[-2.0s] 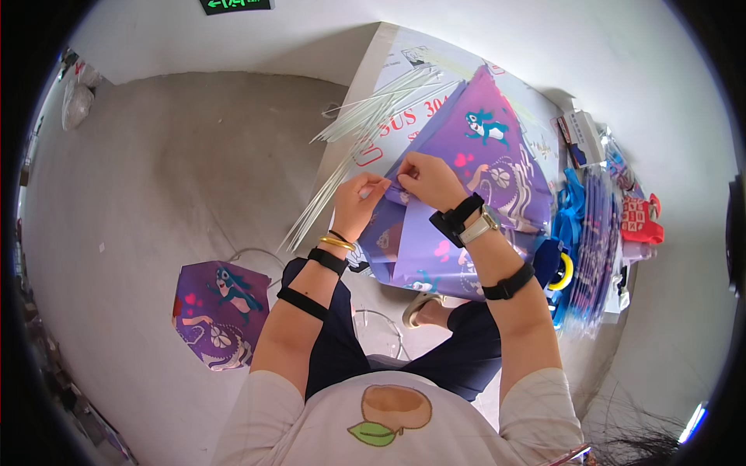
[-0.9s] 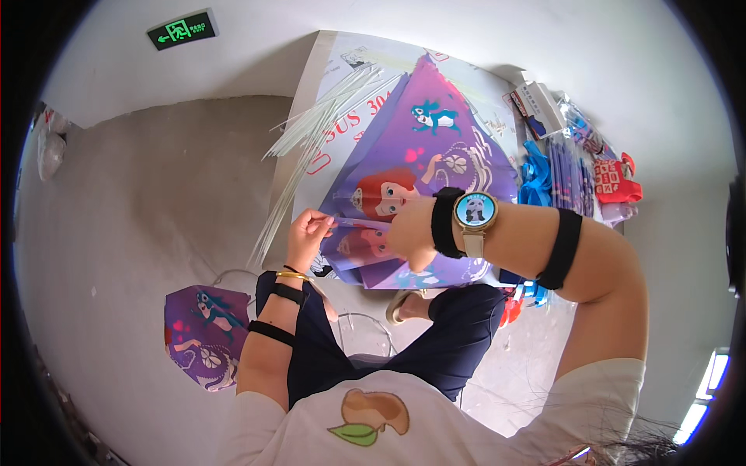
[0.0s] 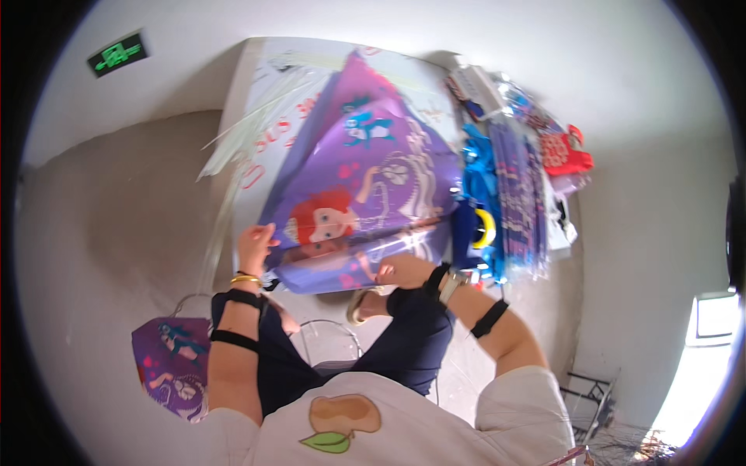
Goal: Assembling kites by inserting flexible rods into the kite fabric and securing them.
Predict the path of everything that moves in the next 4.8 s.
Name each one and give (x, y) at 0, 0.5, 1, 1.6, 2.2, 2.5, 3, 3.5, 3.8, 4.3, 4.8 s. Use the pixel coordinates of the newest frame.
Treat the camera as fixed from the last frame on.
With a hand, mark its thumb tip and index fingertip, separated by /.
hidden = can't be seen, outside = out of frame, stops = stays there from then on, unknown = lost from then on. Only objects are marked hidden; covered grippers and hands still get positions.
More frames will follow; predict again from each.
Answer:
purple princess kite sheet: (367, 181) (369, 184) (363, 182) (370, 181) (356, 176) (346, 175) (343, 176) (344, 175) (342, 175) (346, 176) (349, 177)
left hand: (273, 223)/(270, 231) (253, 228)/(249, 228) (246, 262)/(241, 255) (253, 256)/(250, 250) (260, 229)/(267, 234) (258, 229)/(269, 235) (259, 228)/(270, 234) (270, 226)/(275, 233) (269, 225)/(274, 233) (279, 225)/(278, 234) (268, 221)/(278, 238)
right hand: (380, 279)/(383, 276) (498, 263)/(499, 264) (467, 193)/(462, 191) (481, 189)/(480, 189) (301, 230)/(292, 233) (289, 224)/(280, 229) (290, 224)/(280, 229) (290, 224)/(279, 230) (302, 229)/(293, 228) (321, 253)/(311, 252) (330, 261)/(321, 260)

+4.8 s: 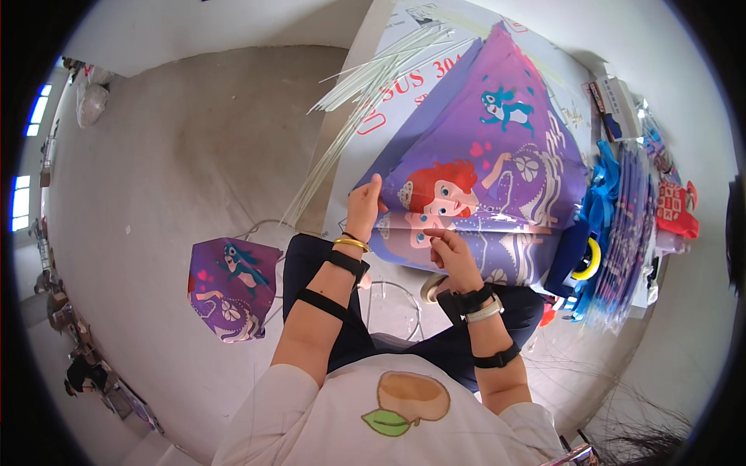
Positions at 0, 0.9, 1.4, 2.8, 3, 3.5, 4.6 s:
purple princess kite sheet: (487, 161) (500, 165) (504, 146) stops
thin white flexible rod: hidden hidden hidden (337, 127) (366, 134) (449, 222) (460, 226)
left hand: (382, 176)/(387, 197) (401, 271)/(404, 241) (397, 265)/(398, 231) (297, 186)/(295, 189) (358, 231)/(363, 231) (444, 293)/(445, 266) (427, 254)/(424, 219)
right hand: (434, 240)/(425, 235) (450, 211)/(444, 202) (445, 199)/(439, 195) (426, 256)/(432, 237) (422, 259)/(426, 243) (497, 260)/(494, 257) (499, 230)/(501, 229)

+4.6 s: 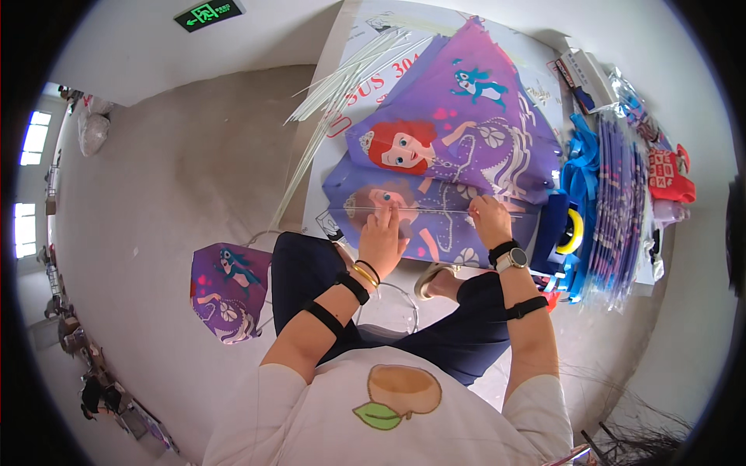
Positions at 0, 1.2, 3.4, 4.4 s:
left hand: (403, 241)/(394, 206) (389, 241)/(376, 207) stops
right hand: (473, 212)/(475, 210) (455, 227)/(452, 213) (467, 225)/(473, 204) (502, 225)/(507, 209)

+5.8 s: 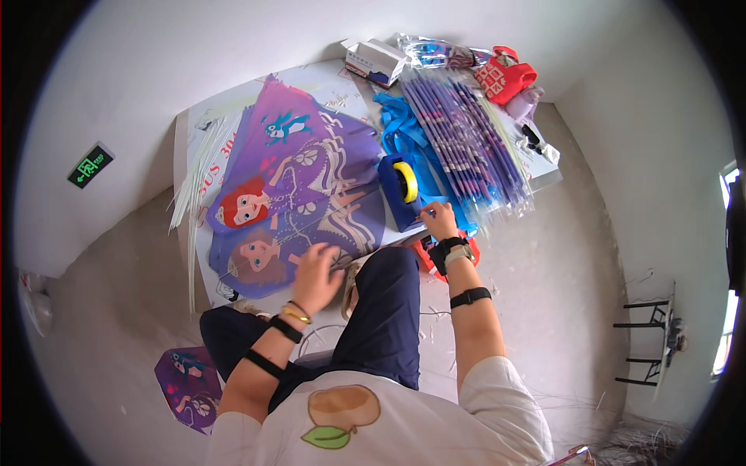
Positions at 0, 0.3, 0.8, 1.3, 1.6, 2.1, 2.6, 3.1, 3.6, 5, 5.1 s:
long strip of clear tape: (417, 213) (414, 207) (449, 292) (449, 301) (446, 300) (414, 274) (282, 248) (283, 243) (287, 242) stops
left hand: (339, 273)/(335, 247) (405, 246)/(416, 225) (402, 242)/(417, 222) (412, 247)/(414, 232) (416, 225)/(414, 227) (349, 220)/(346, 217) (204, 289)/(202, 290) (214, 285)/(213, 286) (221, 277)/(219, 280) stops
right hand: (423, 214)/(426, 209) (421, 207)/(423, 210) (485, 356)/(485, 356) (473, 370)/(471, 370) (471, 369)/(468, 370) (479, 332)/(479, 333) (365, 220)/(365, 216) (357, 202)/(356, 203) (357, 202)/(359, 195) stops

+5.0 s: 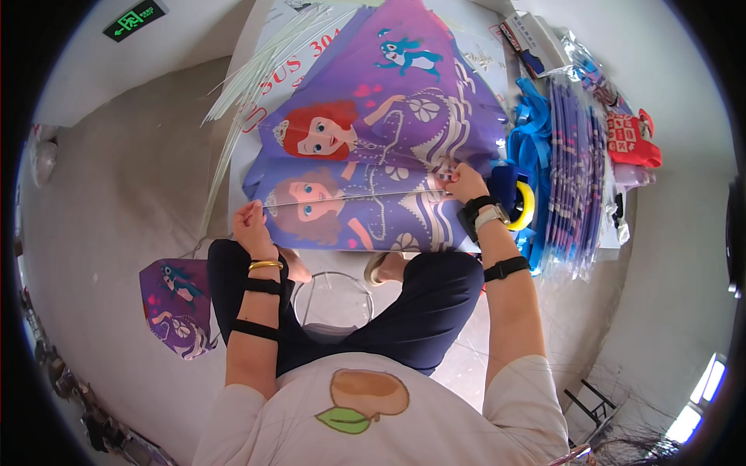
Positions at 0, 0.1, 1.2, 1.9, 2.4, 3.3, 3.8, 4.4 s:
left hand: (257, 202)/(254, 204) (260, 200)/(257, 204) (263, 204)/(259, 206) (265, 202)/(261, 205) (267, 202)/(263, 205) (257, 207)/(249, 210) (319, 231)/(310, 209) (305, 235)/(294, 202)
right hand: (446, 184)/(458, 180) (447, 183)/(460, 180) (453, 185)/(461, 179) (450, 184)/(459, 180) (448, 183)/(459, 179) (448, 181)/(459, 177) (428, 196)/(431, 193) (433, 217)/(429, 194)

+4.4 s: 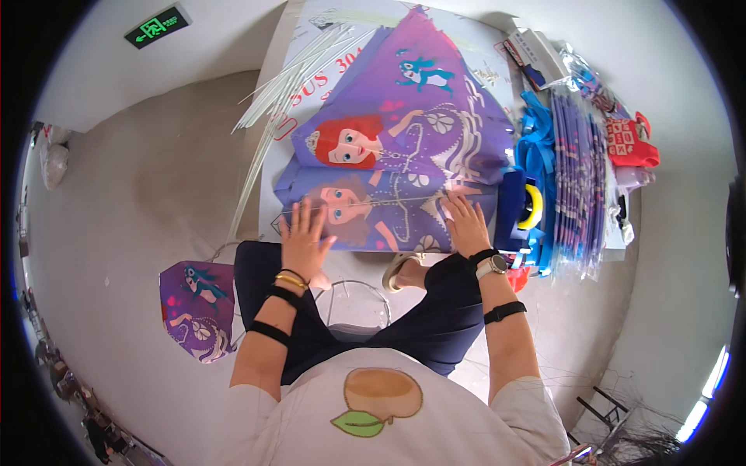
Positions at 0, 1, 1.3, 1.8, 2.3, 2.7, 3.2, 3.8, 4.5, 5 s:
thin white flexible rod: (390, 200) (390, 200) (390, 200) (390, 200) (390, 200) (390, 200) (390, 200) (376, 207) (366, 204) (366, 204)
short piece of clear tape: hidden hidden hidden (512, 247) (505, 255) (500, 280) (454, 239) (292, 214) (288, 206) (291, 205)
left hand: (332, 239)/(322, 207) (487, 297)/(501, 278) (490, 274)/(510, 253) (498, 267)/(516, 252) (502, 270)/(519, 254) (500, 265)/(515, 245) (306, 241)/(294, 229) (298, 221)/(294, 218) (296, 214)/(295, 219) (298, 213)/(300, 213)
right hand: (450, 220)/(446, 199) (524, 238)/(523, 239) (522, 237)/(517, 238) (516, 249)/(512, 252) (507, 262)/(505, 261) (500, 283)/(499, 281) (458, 244)/(454, 239) (303, 209)/(305, 206) (295, 197)/(295, 195) (291, 197)/(291, 196)

